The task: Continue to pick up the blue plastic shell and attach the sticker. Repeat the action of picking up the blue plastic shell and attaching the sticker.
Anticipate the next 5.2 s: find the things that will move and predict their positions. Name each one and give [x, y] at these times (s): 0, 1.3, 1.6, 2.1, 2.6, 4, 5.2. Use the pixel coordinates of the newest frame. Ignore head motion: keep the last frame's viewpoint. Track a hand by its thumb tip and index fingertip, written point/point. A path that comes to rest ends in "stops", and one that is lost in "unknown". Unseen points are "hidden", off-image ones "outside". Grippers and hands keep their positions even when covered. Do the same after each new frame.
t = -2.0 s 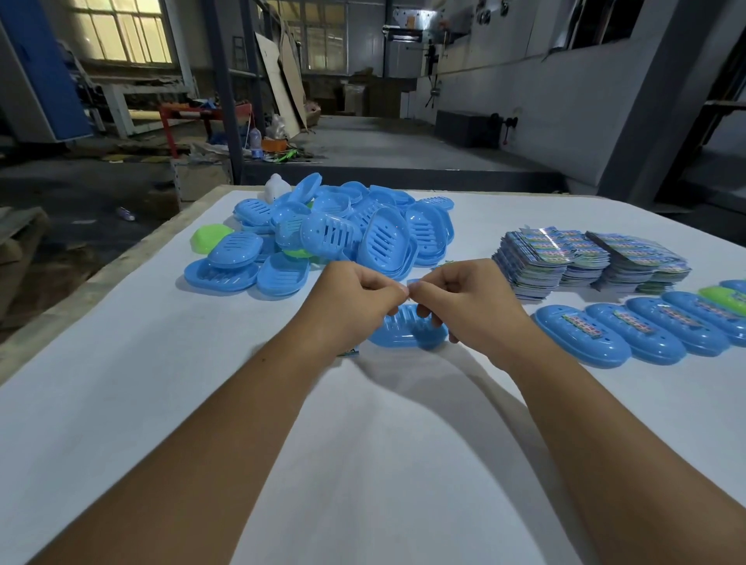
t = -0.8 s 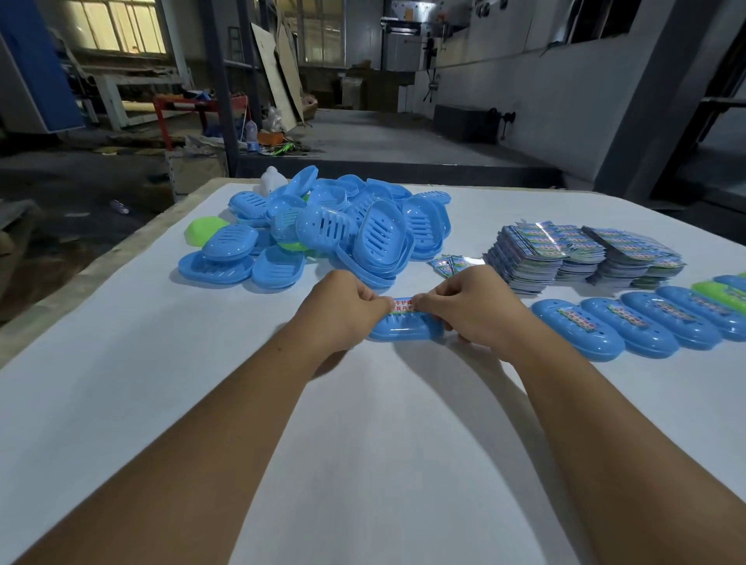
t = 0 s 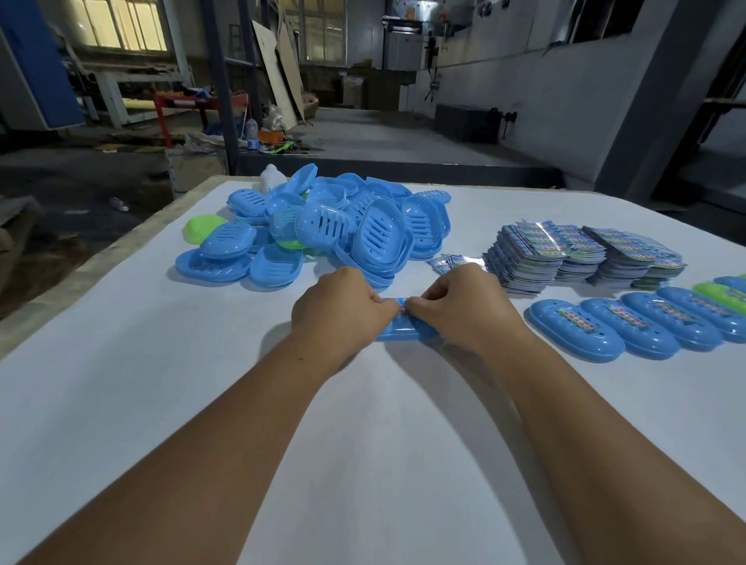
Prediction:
blue plastic shell: [404, 323] [421, 320] [499, 326] [553, 320] [569, 333] stops
blue plastic shell: [379, 234] [379, 234] [379, 234] [379, 234] [379, 234] [387, 232] [398, 323]
small colorful sticker: [401, 304] [430, 313] [462, 316] [515, 319] [568, 323] stops
left hand: [392, 301]/[370, 318] [366, 272]/[356, 280] [371, 275]/[357, 283] [376, 279]/[359, 281] [369, 280]/[356, 282] [370, 282]/[356, 249] [395, 314]/[394, 286]
right hand: [408, 301]/[427, 320] [404, 330]/[410, 299] [482, 327]/[507, 305] [537, 318]/[565, 290] [431, 298]/[432, 279] [390, 252]/[386, 255] [405, 304]/[412, 300]

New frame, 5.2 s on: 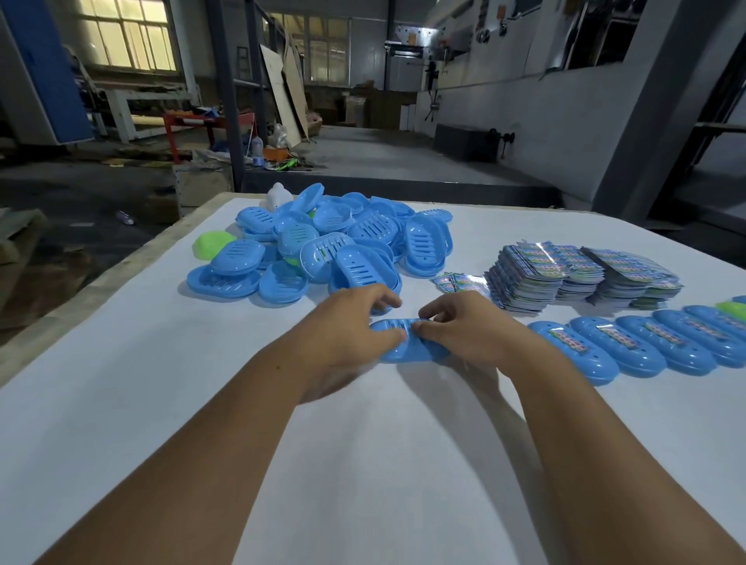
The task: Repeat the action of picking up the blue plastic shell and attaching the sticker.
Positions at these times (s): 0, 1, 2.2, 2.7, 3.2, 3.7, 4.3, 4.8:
mostly empty white sticker sheet: hidden [354, 289] [391, 271] [390, 273] [387, 271] [399, 272] [350, 291] [324, 339]
small colorful sticker: hidden [351, 319] [392, 301] [393, 302] [394, 304] [395, 306] [411, 305] [407, 303]
left hand: [402, 331]/[400, 304] [353, 265]/[343, 267] [376, 299]/[358, 274] [382, 302]/[362, 283] [384, 305]/[372, 293] [377, 295]/[368, 288] [316, 284]/[318, 281] [306, 337]/[296, 331]
right hand: [411, 321]/[417, 317] [381, 305]/[384, 288] [410, 287]/[413, 279] [393, 302]/[403, 323] [400, 309]/[415, 328] [401, 302]/[403, 321] [421, 303]/[419, 324] [419, 300]/[416, 320]

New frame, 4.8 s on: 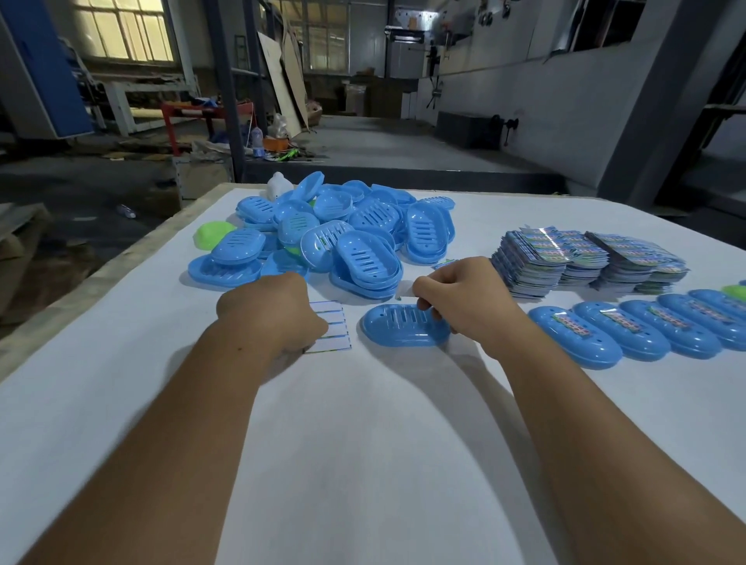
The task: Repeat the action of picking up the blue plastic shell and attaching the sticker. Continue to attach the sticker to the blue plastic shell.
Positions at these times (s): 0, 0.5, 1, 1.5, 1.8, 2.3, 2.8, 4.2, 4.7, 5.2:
blue plastic shell: [404, 325] [404, 325] [404, 325] [404, 325] [404, 325] [407, 329] [409, 329] [518, 326] [545, 322] [576, 335]
mostly empty white sticker sheet: [325, 326] [332, 333] [340, 341] stops
small colorful sticker: [408, 289] [401, 283] [391, 276] [400, 281] [401, 300] [404, 314] [406, 313] hidden hidden [574, 324]
left hand: [307, 324]/[297, 318] [400, 274]/[407, 288] [390, 265]/[389, 286] [389, 270]/[388, 283] [390, 292]/[377, 314] [386, 309]/[370, 323] [398, 304]/[376, 325] [388, 289]/[373, 291] [387, 291]/[374, 295] [346, 279]/[363, 262]
right hand: [420, 286]/[417, 306] [405, 281]/[417, 302] [391, 271]/[393, 296] [404, 275]/[415, 296] [411, 292]/[439, 315] [413, 310]/[435, 322] [412, 307]/[436, 323] [504, 322]/[525, 308] [533, 303]/[540, 286] [434, 298]/[426, 290]

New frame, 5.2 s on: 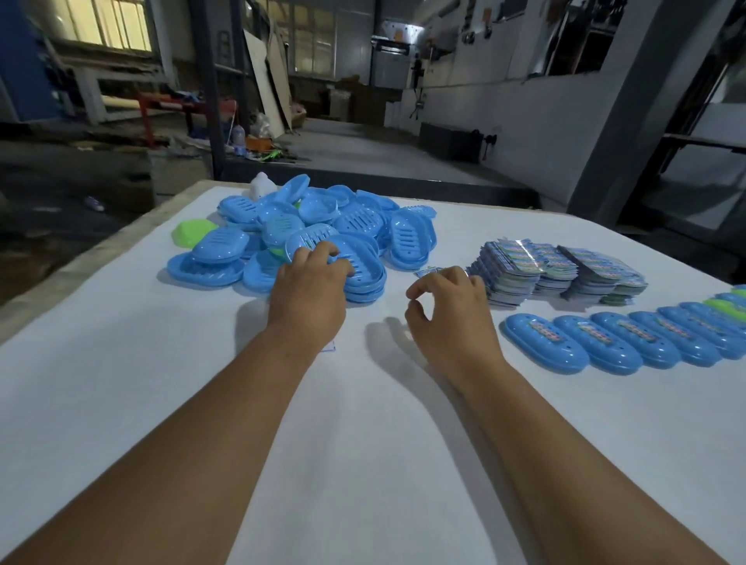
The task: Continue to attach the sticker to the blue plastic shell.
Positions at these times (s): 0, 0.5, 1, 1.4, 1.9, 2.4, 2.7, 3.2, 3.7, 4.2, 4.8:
blue plastic shell: [354, 260] [361, 236] [394, 303] [400, 328] [406, 329] [398, 330] stops
colorful sticker sheet: hidden hidden hidden [454, 280] [451, 282] [396, 264] [364, 272] [408, 307] [414, 311] [415, 328] [400, 319]
left hand: [331, 282]/[348, 266] [348, 238]/[345, 244] [362, 263]/[348, 276] [401, 326]/[395, 319] [402, 322]/[393, 315] [364, 252]/[376, 288] [344, 260]/[351, 279] [376, 271]/[386, 284] [378, 279]/[386, 290] [391, 286]/[395, 295] [364, 278]/[367, 295]
right hand: [416, 304]/[409, 295] [382, 284]/[405, 230] [389, 322]/[394, 288] [397, 333]/[401, 302] [455, 300]/[454, 309] [424, 260]/[419, 261] [371, 295]/[378, 309] [417, 272]/[425, 257] [419, 271]/[428, 262] [404, 286]/[398, 302] [427, 287]/[427, 313]

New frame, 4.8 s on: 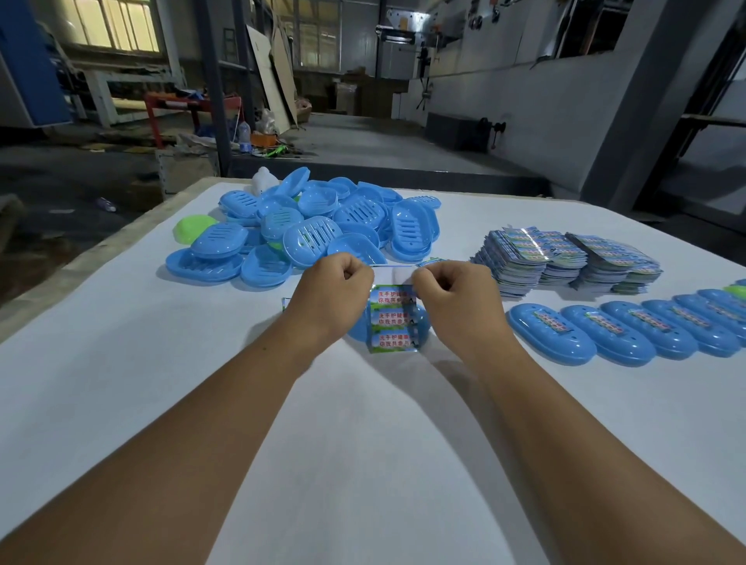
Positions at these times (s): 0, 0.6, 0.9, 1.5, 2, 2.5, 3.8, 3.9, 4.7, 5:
blue plastic shell: [386, 323] [386, 323] [386, 323] [386, 323] [386, 323] [386, 323] [385, 327] [385, 328] [381, 325] [455, 329]
colorful sticker sheet: [393, 311] [314, 319] [306, 325] [280, 313] stops
small colorful sticker: [403, 276] [412, 282] [407, 284] [401, 284] [396, 278] [397, 279] [390, 312] [391, 311] [387, 314] [457, 317]
left hand: [360, 270]/[363, 288] [290, 270]/[275, 283] [289, 274]/[282, 273] [404, 272]/[404, 283] [394, 269]/[391, 284] [387, 267]/[387, 281] [374, 308]/[354, 327] [382, 307]/[359, 323] [372, 265]/[352, 273] [375, 269]/[358, 272]
right hand: [424, 278]/[424, 305] [428, 281]/[447, 307] [426, 283]/[436, 310] [411, 283]/[413, 303] [400, 274]/[389, 281] [411, 281]/[417, 304] [397, 305]/[410, 323] [397, 306]/[414, 323] [376, 328]/[373, 296] [439, 324]/[461, 312]

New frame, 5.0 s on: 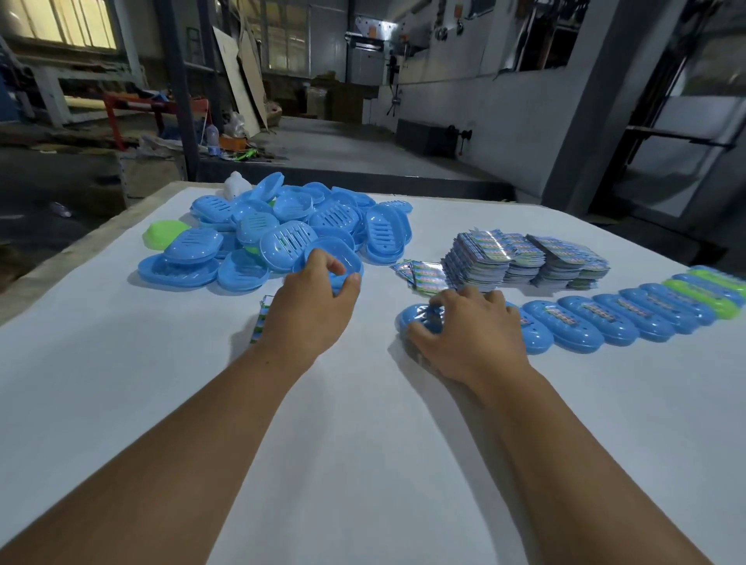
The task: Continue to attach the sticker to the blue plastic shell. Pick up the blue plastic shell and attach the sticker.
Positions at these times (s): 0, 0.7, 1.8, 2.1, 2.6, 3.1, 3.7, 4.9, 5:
blue plastic shell: [429, 320] [506, 312] hidden hidden hidden hidden hidden hidden hidden
blue plastic shell: [333, 259] [333, 259] [350, 246] [354, 272] [363, 319] [365, 322] [357, 324] stops
colorful sticker sheet: [428, 276] [428, 276] [428, 276] [428, 276] [428, 276] [428, 277] [427, 272] [366, 301] [364, 304]
left hand: [353, 270]/[337, 273] [350, 286]/[338, 298] [317, 236]/[321, 247] [312, 252]/[321, 270] [368, 323]/[359, 311] [369, 323]/[355, 311] [360, 294]/[350, 301] [332, 267]/[335, 283] [331, 267]/[329, 289]
right hand: [414, 321]/[434, 310] [490, 307]/[514, 287] [346, 288]/[367, 231] [344, 305]/[360, 258] [354, 348]/[360, 299] [422, 293]/[430, 280] [435, 290]/[443, 304] [383, 270]/[395, 268] [380, 271]/[394, 269]

